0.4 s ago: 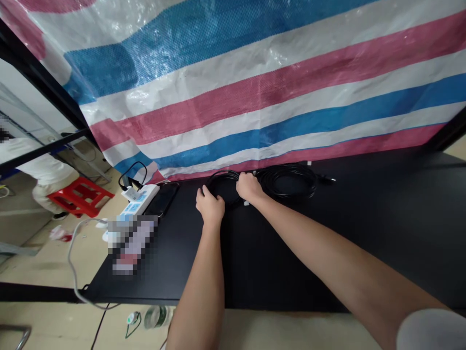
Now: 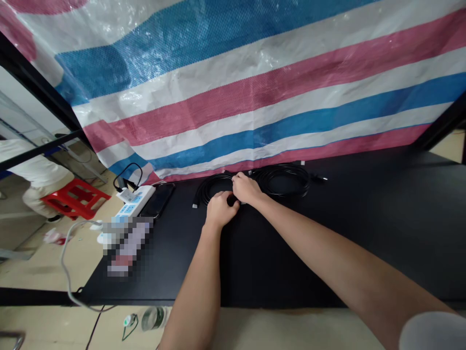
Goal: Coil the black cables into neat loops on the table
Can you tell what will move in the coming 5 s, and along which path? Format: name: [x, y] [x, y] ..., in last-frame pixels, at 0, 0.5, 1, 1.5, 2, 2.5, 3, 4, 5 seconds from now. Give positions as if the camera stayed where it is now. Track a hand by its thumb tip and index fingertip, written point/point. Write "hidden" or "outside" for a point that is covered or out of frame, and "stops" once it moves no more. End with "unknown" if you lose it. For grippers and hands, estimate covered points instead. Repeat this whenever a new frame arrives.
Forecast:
black cable: [282, 181] [282, 181] [283, 180] [290, 174] [280, 173] [257, 177] [270, 182] [265, 174] [251, 174]
left hand: [235, 201]/[236, 196] [237, 200]/[241, 197] [232, 192]/[235, 191] [240, 190]/[237, 182] [240, 186]/[239, 182] [201, 174]/[210, 195] [215, 178]/[219, 196] [205, 182]/[211, 189] [217, 180]/[221, 196]
right hand: [234, 184]/[229, 182] [296, 170]/[291, 170] [301, 177]/[302, 179] [308, 164]/[309, 163] [323, 154]/[310, 163] [314, 178]/[304, 172] unknown

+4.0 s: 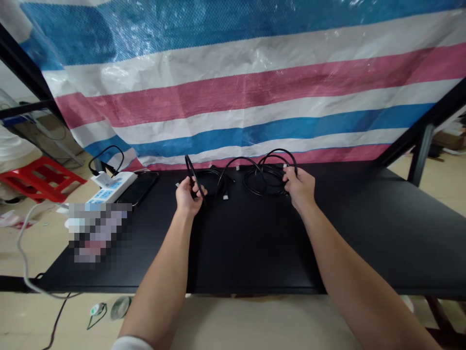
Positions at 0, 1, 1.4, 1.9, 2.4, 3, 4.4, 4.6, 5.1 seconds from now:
black cable: [248, 171] [234, 169] [236, 169] [259, 172] [229, 181] [205, 180] [207, 183] stops
left hand: [189, 173]/[194, 181] [201, 172]/[204, 189] [208, 176]/[213, 189] [227, 182]/[231, 180] [216, 172]/[216, 187] [195, 187]/[185, 178] [214, 192]/[221, 182] [217, 194]/[221, 194] [220, 193]/[224, 191]
right hand: [285, 164]/[285, 172] [251, 205]/[254, 190] [238, 184]/[249, 191] [295, 153]/[286, 179] [238, 180]/[241, 194] [215, 184]/[220, 183] [281, 181]/[282, 178] [278, 179]/[282, 180] [283, 176]/[286, 177]

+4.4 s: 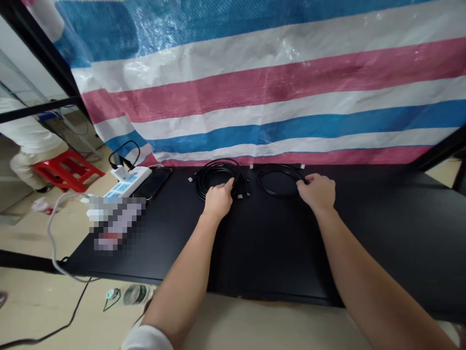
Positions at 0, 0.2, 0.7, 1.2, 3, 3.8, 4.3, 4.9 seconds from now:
black cable: [280, 180] [280, 180] [282, 178] [286, 176] [272, 164] [265, 168] [267, 171] [272, 172]
left hand: [227, 190]/[235, 180] [230, 192]/[234, 192] [233, 191]/[237, 190] [256, 191]/[249, 176] [205, 165]/[208, 174] [217, 179]/[221, 186] [219, 179]/[223, 187] [250, 187]/[239, 177]
right hand: [299, 182]/[299, 179] [296, 180]/[300, 181] [302, 177]/[305, 178] [313, 172]/[313, 169] [326, 164]/[331, 168] [294, 181]/[293, 178] [293, 169]/[294, 174] [283, 173]/[298, 184]

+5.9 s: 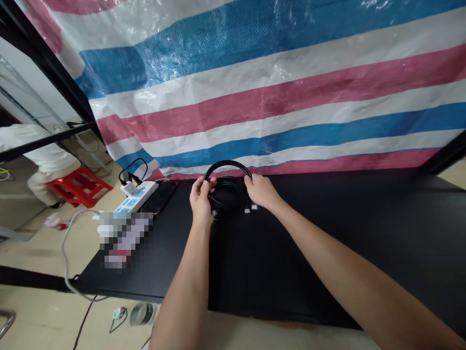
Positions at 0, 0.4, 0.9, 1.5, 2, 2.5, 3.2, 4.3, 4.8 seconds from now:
black cable: [228, 181] [222, 192] [225, 197] [250, 191] [270, 189] [292, 187] [288, 188] [301, 181] [301, 183]
stack of coiled black cables: [227, 195] [227, 195] [225, 199] [250, 194] [270, 192] [293, 190] [288, 191] stops
left hand: [208, 179]/[203, 178] [205, 196]/[204, 191] [212, 197]/[202, 195] [242, 200]/[231, 192] [255, 221]/[256, 196] [221, 195]/[223, 193] [216, 194]/[219, 191] [226, 196]/[230, 197] [262, 204]/[256, 192]
right hand: [244, 176]/[243, 186] [234, 182]/[235, 180] [235, 193]/[239, 185] [260, 184]/[265, 175] [255, 206]/[261, 204] [276, 204]/[287, 204] [300, 182]/[302, 188] [329, 172]/[331, 175] [334, 171]/[331, 177]

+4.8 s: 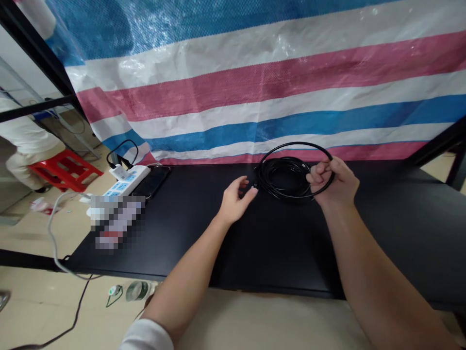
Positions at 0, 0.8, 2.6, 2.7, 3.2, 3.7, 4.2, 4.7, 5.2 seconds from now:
black cable: [294, 170] [247, 175] [225, 164] [221, 161] [224, 166] [231, 164] [235, 163] [244, 168] [242, 168]
left hand: [255, 190]/[250, 179] [183, 165]/[192, 184] [163, 185]/[162, 191] [166, 184]/[165, 187] [174, 177]/[177, 180] [180, 173]/[184, 177] [177, 173]/[181, 178] [173, 176]/[179, 177] [170, 172]/[178, 177]
right hand: [327, 158]/[323, 164] [323, 166]/[323, 166] [294, 169]/[294, 172] [278, 175]/[285, 169] [284, 181]/[281, 173] unknown

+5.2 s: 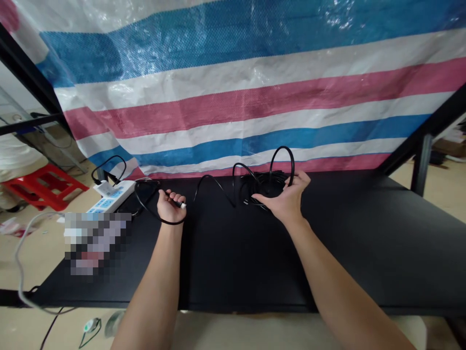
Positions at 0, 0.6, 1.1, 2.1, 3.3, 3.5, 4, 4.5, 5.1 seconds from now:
black cable: [229, 182] [231, 186] [242, 180] [231, 198] [213, 201] [211, 203] [206, 192] stops
left hand: [158, 187]/[167, 193] [172, 183]/[180, 192] [188, 180]/[193, 191] [215, 188]/[209, 193] [228, 215]/[229, 212] [230, 226]/[231, 225] [216, 206]/[219, 204] [212, 210]/[218, 206] [217, 201]/[220, 191]
right hand: [253, 191]/[280, 174] [273, 173]/[270, 191] [250, 186]/[267, 192] [252, 186]/[246, 196] [232, 207]/[229, 196] [232, 206]/[228, 199] [281, 182]/[284, 185] [294, 175]/[293, 176] [287, 177]/[288, 176]

